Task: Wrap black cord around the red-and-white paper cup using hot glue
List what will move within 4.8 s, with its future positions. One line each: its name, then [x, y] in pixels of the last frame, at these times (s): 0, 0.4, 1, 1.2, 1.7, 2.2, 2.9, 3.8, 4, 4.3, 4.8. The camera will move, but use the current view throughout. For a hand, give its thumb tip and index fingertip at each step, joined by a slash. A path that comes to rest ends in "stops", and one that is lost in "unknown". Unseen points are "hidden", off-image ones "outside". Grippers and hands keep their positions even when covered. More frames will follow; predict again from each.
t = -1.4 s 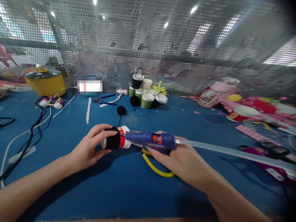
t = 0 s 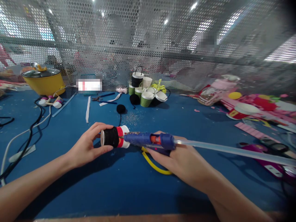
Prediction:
red-and-white paper cup wrapped in black cord: [115, 137] [116, 139] [117, 139] [115, 138] [116, 139] [120, 142] [121, 144] [122, 151] [124, 153] stops
blue hot glue gun: [152, 141] [152, 137] [152, 136] [152, 139] [151, 137] [149, 130] [143, 119] [149, 120] stops
left hand: [112, 145]/[114, 128] [111, 148]/[116, 132] [112, 148]/[116, 131] [112, 146]/[114, 129] [112, 147]/[115, 130] [111, 149]/[118, 137] [110, 152]/[119, 141] [115, 159]/[120, 138] [116, 163]/[121, 141] [115, 164]/[121, 142] [111, 159]/[122, 150]
right hand: [148, 145]/[147, 150] [149, 141]/[147, 145] [149, 140]/[148, 146] [148, 143]/[146, 146] [149, 142]/[145, 144] [145, 136]/[149, 144] [137, 118]/[143, 125] [123, 117]/[126, 123] [122, 119]/[125, 126] [120, 124]/[124, 131] [119, 131]/[125, 137]

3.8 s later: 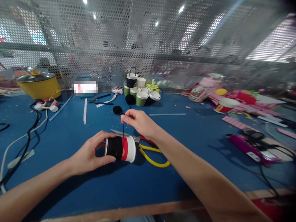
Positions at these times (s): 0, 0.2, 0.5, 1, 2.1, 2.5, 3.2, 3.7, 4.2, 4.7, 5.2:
red-and-white paper cup wrapped in black cord: [121, 149] [122, 150] [123, 150] [123, 150] [120, 150] [120, 153] [121, 151] [122, 153] [120, 149] [118, 144] [114, 138]
ball of black cord: [117, 110] [117, 110] [118, 110] [118, 110] [115, 112] [118, 109] [109, 104] stops
left hand: [114, 156]/[118, 137] [115, 159]/[119, 138] [114, 161]/[119, 140] [111, 156]/[121, 146] [115, 159]/[121, 137] [116, 164]/[122, 142] [114, 162]/[121, 143] [114, 164]/[123, 146] [114, 160]/[121, 137] [112, 152]/[117, 135] [110, 145]/[113, 128]
right hand: [120, 116]/[123, 122] [119, 118]/[122, 125] [117, 124]/[122, 129] [116, 130]/[122, 135] [112, 121]/[113, 123] [110, 102]/[112, 103] [126, 125]/[128, 138] [110, 128]/[112, 131] [138, 111]/[139, 116] [148, 123]/[148, 119] [139, 133]/[140, 129]

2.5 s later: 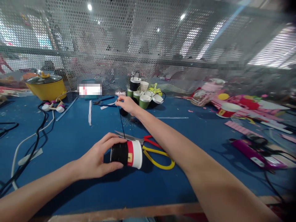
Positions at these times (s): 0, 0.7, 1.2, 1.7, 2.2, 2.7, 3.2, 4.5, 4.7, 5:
red-and-white paper cup wrapped in black cord: [127, 154] [127, 152] [128, 154] [127, 150] [124, 145] [119, 139] [118, 138] [119, 138] [121, 140] [121, 141]
blue hot glue gun: [140, 120] [140, 120] [140, 120] [140, 120] [149, 119] [150, 125] [150, 131] [153, 134] [153, 131] [154, 130]
ball of black cord: [123, 112] [116, 107] stops
left hand: [122, 164]/[128, 143] [121, 163]/[128, 144] [121, 164]/[129, 147] [121, 160]/[128, 138] [118, 152]/[124, 136] [116, 146]/[119, 129] [114, 145]/[118, 129] [113, 143]/[119, 132] [113, 144]/[120, 134] [112, 143]/[120, 135]
right hand: [115, 105]/[118, 106] [132, 127]/[134, 140] [116, 130]/[118, 132] [142, 114]/[144, 118] [152, 126]/[151, 122] [145, 135]/[145, 131] [145, 139]/[146, 145] [148, 141]/[150, 147] [149, 139]/[152, 148] [149, 139]/[160, 148]

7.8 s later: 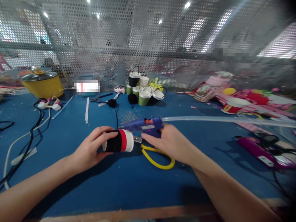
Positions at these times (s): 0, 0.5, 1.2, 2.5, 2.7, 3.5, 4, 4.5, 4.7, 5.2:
red-and-white paper cup wrapped in black cord: [119, 141] [119, 140] [122, 147] [124, 150] [124, 149] [121, 151] [120, 149] [123, 153] [123, 155] [118, 143]
blue hot glue gun: [146, 125] [143, 112] [144, 115] stops
left hand: [111, 147]/[117, 135] [107, 144]/[117, 137] [104, 144]/[122, 144] [115, 159]/[119, 139] [113, 155]/[119, 141] [116, 161]/[118, 138] [116, 160]/[117, 136] [116, 164]/[121, 141] [116, 165]/[123, 142] [113, 152]/[117, 132]
right hand: [143, 133]/[152, 141] [142, 115]/[147, 120] [106, 134]/[111, 135] [118, 121]/[124, 128] [116, 127]/[124, 131] [115, 130]/[125, 133] [116, 128]/[123, 133] [110, 127]/[120, 130] [107, 125]/[115, 128] [147, 123]/[146, 120]

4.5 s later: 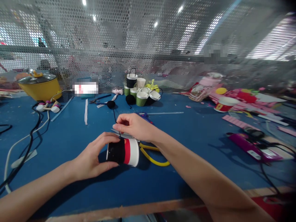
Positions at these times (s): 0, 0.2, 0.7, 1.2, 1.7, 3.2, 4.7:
red-and-white paper cup wrapped in black cord: [123, 152] [123, 153] [118, 142] [119, 140] [115, 136] stops
blue hot glue gun: [144, 116] [144, 116] [141, 117] [147, 110] [148, 131] [149, 134] [148, 135]
left hand: [117, 162]/[121, 140] [117, 163]/[123, 141] [114, 151]/[117, 132] [112, 148]/[116, 131] [112, 143]/[113, 128] [111, 145]/[115, 131] [112, 145]/[113, 129]
right hand: [111, 127]/[120, 129] [108, 125]/[115, 128] [145, 123]/[144, 120] [146, 119]/[148, 121] [144, 139]/[143, 143] [146, 138]/[146, 144] [147, 139]/[146, 143]

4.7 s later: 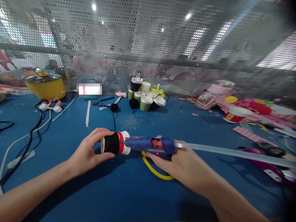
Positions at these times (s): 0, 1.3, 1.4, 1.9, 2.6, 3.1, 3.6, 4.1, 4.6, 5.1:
red-and-white paper cup wrapped in black cord: [116, 143] [115, 144] [115, 144] [118, 147] [119, 146] [121, 150] [120, 151] [120, 153] [122, 156] [123, 157]
blue hot glue gun: [153, 145] [153, 146] [153, 144] [150, 138] [146, 115] [147, 123] stops
left hand: [112, 152]/[114, 135] [114, 152]/[112, 135] [113, 153]/[114, 135] [111, 156]/[117, 142] [111, 155]/[117, 142] [112, 158]/[120, 145] [112, 160]/[121, 146] [114, 163]/[120, 139] [116, 166]/[119, 143] [114, 169]/[119, 147]
right hand: [151, 149]/[149, 154] [149, 149]/[146, 153] [149, 148]/[147, 154] [149, 144]/[147, 153] [145, 119]/[150, 127] [113, 128]/[115, 138] [116, 125]/[118, 138] [115, 128]/[120, 130] [122, 120]/[126, 126] [117, 132]/[123, 136]

